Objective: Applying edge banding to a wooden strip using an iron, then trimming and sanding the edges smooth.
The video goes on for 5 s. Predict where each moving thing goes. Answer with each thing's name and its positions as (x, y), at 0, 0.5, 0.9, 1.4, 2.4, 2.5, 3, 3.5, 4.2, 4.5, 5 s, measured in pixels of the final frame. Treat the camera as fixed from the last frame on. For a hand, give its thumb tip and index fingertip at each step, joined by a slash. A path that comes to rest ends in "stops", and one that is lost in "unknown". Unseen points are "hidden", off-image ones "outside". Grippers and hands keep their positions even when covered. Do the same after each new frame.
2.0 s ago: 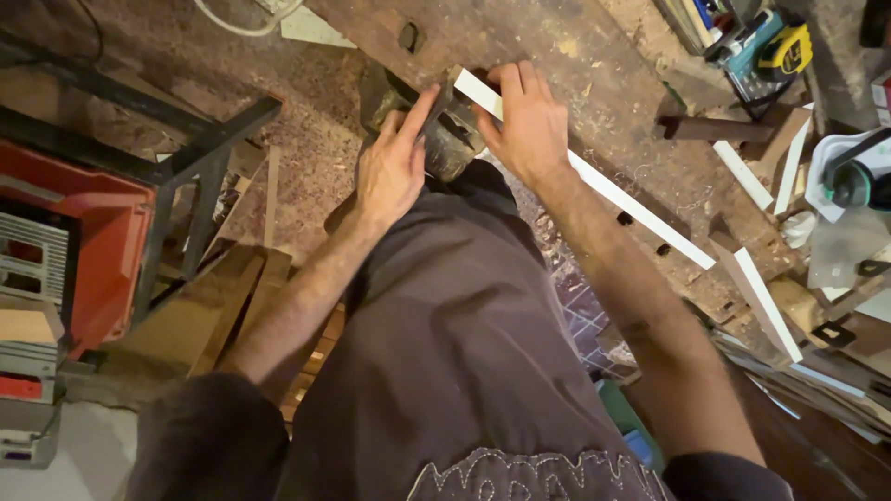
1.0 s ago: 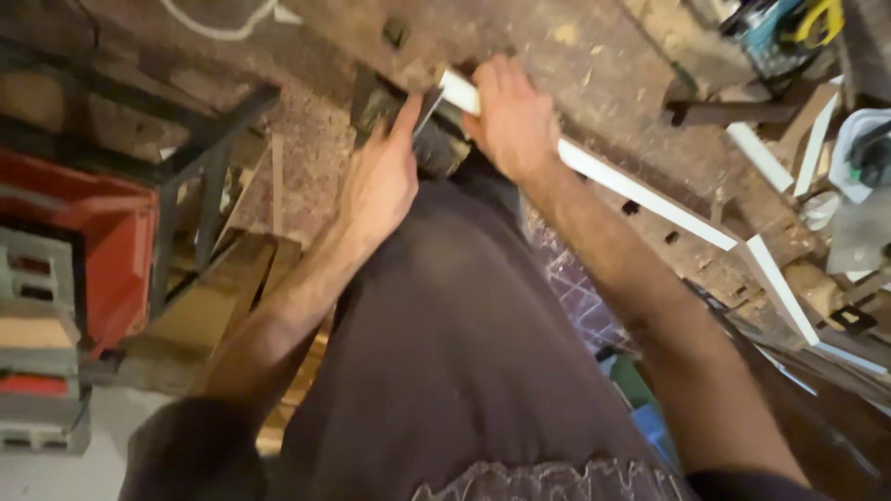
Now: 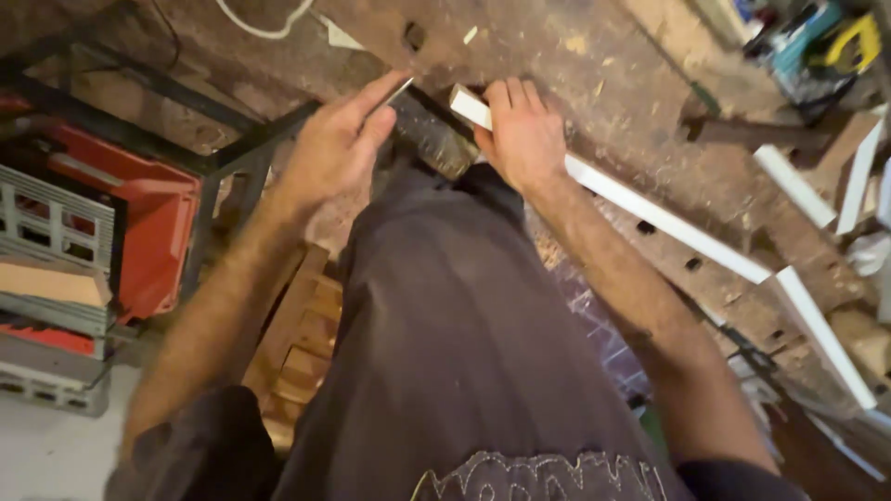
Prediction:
long wooden strip with white edge banding: (607, 185) (621, 166) (618, 146) (610, 157) (626, 147) (643, 151) (602, 189) (611, 187) (619, 192) (643, 193) (634, 194)
wide chisel with dark wooden handle: (383, 103) (327, 50) outside outside (358, 6) outside outside (465, 18) (505, 51) (528, 76) (568, 106)
left hand: (392, 111)/(401, 70) (399, 90)/(438, 76) (404, 67)/(442, 61) (408, 80)/(448, 59) (482, 90)/(481, 71) (489, 81)/(488, 68) (512, 88)/(508, 73) (558, 105)/(541, 90) (581, 124)/(571, 105) (596, 143)/(590, 124) (629, 164)/(621, 144)
right hand: (481, 129)/(493, 103) (497, 152)/(512, 124) (488, 134)/(520, 125) (495, 155)/(521, 125) (522, 102)/(530, 104) (519, 98)/(537, 103) (627, 215)/(660, 201) (626, 214)/(661, 200) (633, 211)/(657, 202) (670, 200)/(675, 193) (637, 212)/(666, 197)

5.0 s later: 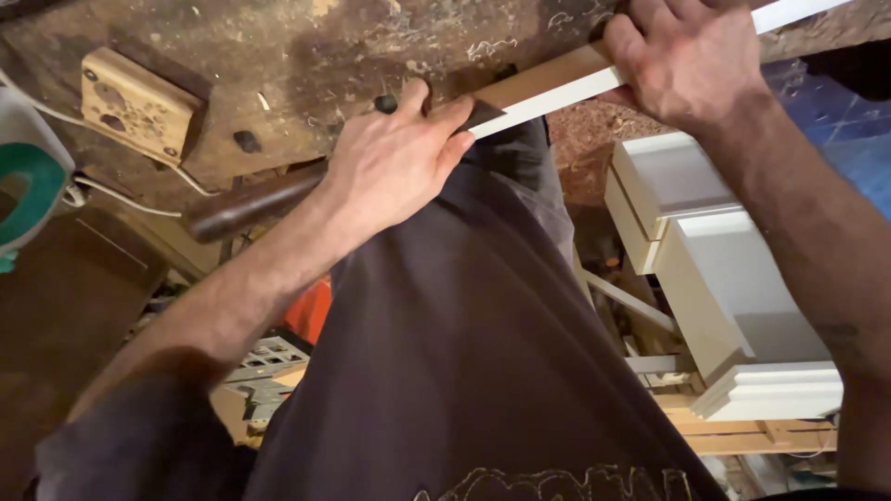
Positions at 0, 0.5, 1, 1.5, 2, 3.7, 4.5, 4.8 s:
long wooden strip with white edge banding: (578, 79) (573, 81) (547, 77) (561, 67) (535, 56) (545, 48) (531, 46) (515, 37)
wide chisel with dark wooden handle: (338, 170) (340, 175) (380, 145) (396, 153) (351, 160) (550, 67) (687, 27) (726, 12)
left hand: (464, 138)/(462, 99) (473, 138)/(469, 101) (520, 107)/(514, 69) (540, 98)/(532, 54) (489, 99)/(475, 51) (705, 30)/outside outside outside
right hand: (598, 98)/(633, 39) (594, 99)/(626, 43) (550, 85)/(600, 35) (649, 78)/outside (792, 23)/outside (819, 6)/outside outside outside

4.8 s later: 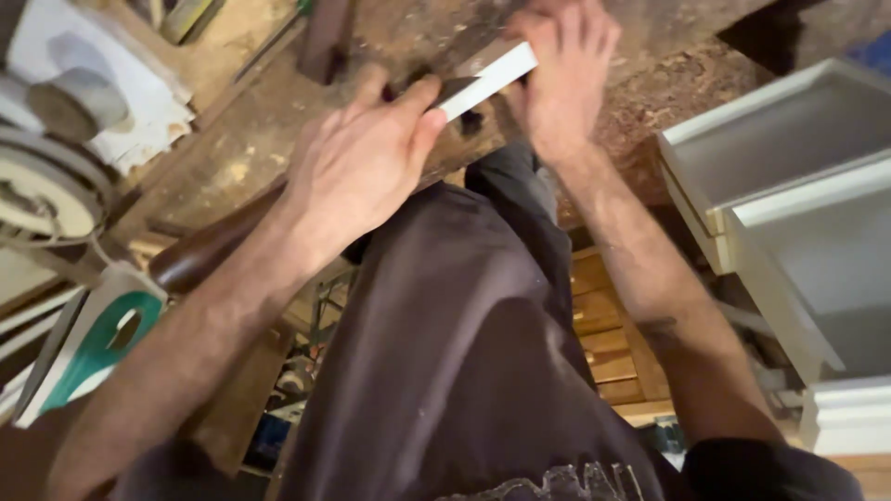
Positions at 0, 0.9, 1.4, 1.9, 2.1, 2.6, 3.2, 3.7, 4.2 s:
long wooden strip with white edge banding: (369, 146) (349, 156) (359, 148) (333, 170) (280, 187) stops
wide chisel with dark wooden handle: (313, 181) (314, 158) (299, 151) (183, 152) (213, 154) (227, 159) hidden hidden hidden
left hand: (440, 108)/(435, 76) (486, 69)/(471, 53) (396, 81)/(377, 29) (204, 107)/(192, 96) (262, 155)/(231, 122) (277, 165)/(230, 137) (599, 208)/(604, 185) (545, 9)/outside (562, 9)/outside
right hand: (488, 51)/(515, 20) (505, 33)/(511, 15) (491, 75)/(516, 23) (501, 123)/(511, 89) (531, 162)/(540, 145) (570, 220)/(575, 213) (569, 210)/(569, 207) (583, 214)/(584, 208) (576, 217)/(581, 212)

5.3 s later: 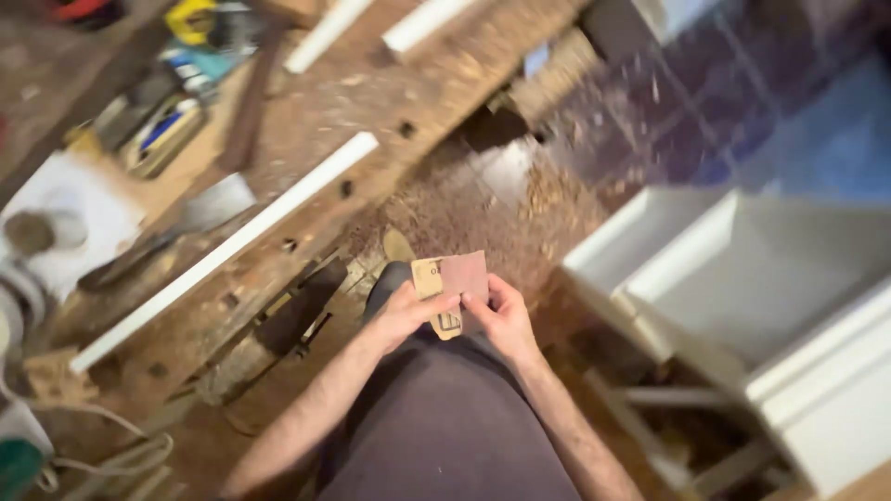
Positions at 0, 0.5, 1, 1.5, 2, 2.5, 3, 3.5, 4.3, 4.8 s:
long wooden strip with white edge banding: (227, 250) (227, 250) (227, 250) (227, 250) (227, 250) (227, 250) (227, 250) (227, 250) (227, 250) (254, 247)
sheet of P120 sandpaper: (450, 285) (289, 263) (222, 218) (238, 189) (207, 205) (152, 258) (119, 329) (118, 344) (182, 283) (84, 308)
small pale sanding block: hidden hidden hidden hidden (227, 50) (167, 281) (128, 333) hidden hidden hidden
left hand: (471, 295)/(456, 273) (268, 256)/(285, 255) (187, 241)/(201, 225) (215, 218)/(219, 203) (187, 202)/(194, 195) (158, 274)/(145, 260) (126, 322)/(130, 313) (142, 336)/(150, 329) (185, 287)/(187, 291) (96, 336)/(61, 279)
right hand: (464, 295)/(468, 285) (375, 138)/(379, 130) outside outside (261, 92)/outside (134, 292)/(68, 166) (138, 351)/(127, 329) (117, 358)/(106, 313) (203, 308)/(203, 267) (309, 156)/(316, 125)

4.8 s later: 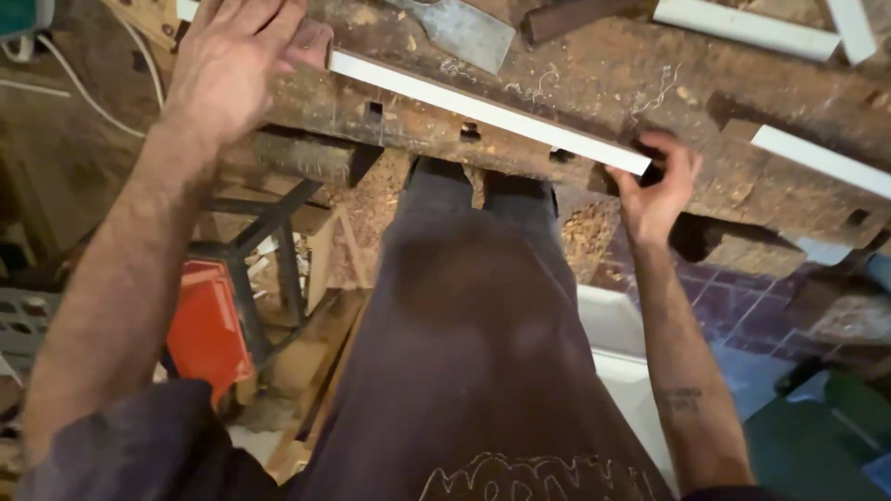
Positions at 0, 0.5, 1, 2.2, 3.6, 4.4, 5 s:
long wooden strip with white edge banding: (418, 85) (423, 102) (410, 101) (402, 90) (455, 119) (453, 123) (437, 120)
sheet of P120 sandpaper: (295, 42) (498, 96) (478, 88) (492, 91) (352, 86) (300, 87) (107, 141)
left hand: (273, 74)/outside (505, 116)/(532, 112) (469, 106)/(502, 91) (505, 122)/(527, 91) (363, 80)/(358, 77) (311, 116)/(315, 99) (86, 117)/(76, 101)
right hand: (607, 161)/(642, 145) (609, 141)/(627, 139) (616, 167)/(629, 137) (613, 143)/(631, 139) (489, 139)/(533, 118) (490, 136)/(523, 122) (494, 136)/(500, 115)

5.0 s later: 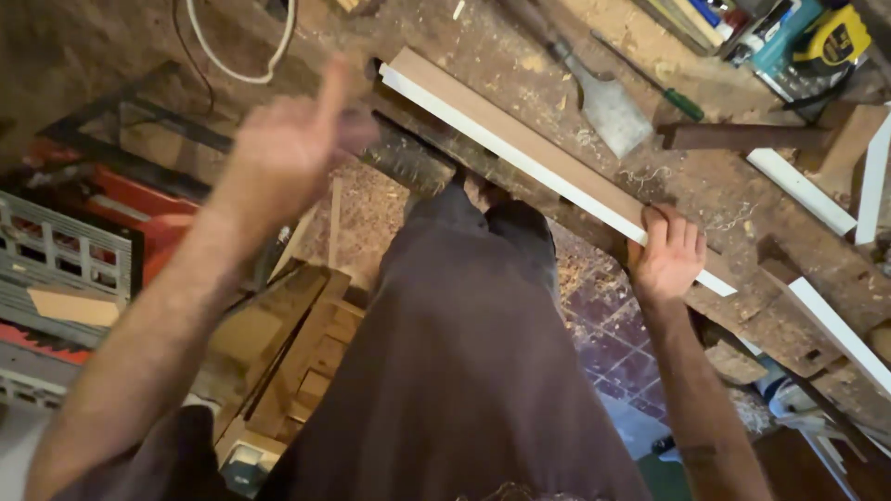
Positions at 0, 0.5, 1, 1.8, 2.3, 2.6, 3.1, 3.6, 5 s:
long wooden strip with white edge banding: (557, 175) (553, 173) (556, 174) (564, 178) (568, 181) (553, 169) (568, 164) (591, 176) (688, 233)
sheet of P120 sandpaper: (351, 132) (465, 184) (407, 75) (471, 108) (425, 85) (604, 191) (422, 44) (486, 65) (765, 274)
left hand: (340, 101)/(345, 86) (455, 205)/(474, 129) (376, 104)/(415, 48) (472, 129)/(492, 120) (444, 104)/(454, 85) (606, 193)/(599, 182) (389, 55)/outside (448, 73)/(505, 30) (744, 277)/(790, 271)
right hand: (639, 226)/(652, 210) (646, 226)/(646, 210) (635, 231)/(651, 210) (635, 234)/(651, 220) (628, 243)/(648, 218) (629, 233)/(650, 217) (640, 225)/(665, 211) (719, 264)/(750, 259) (758, 297)/(756, 272)

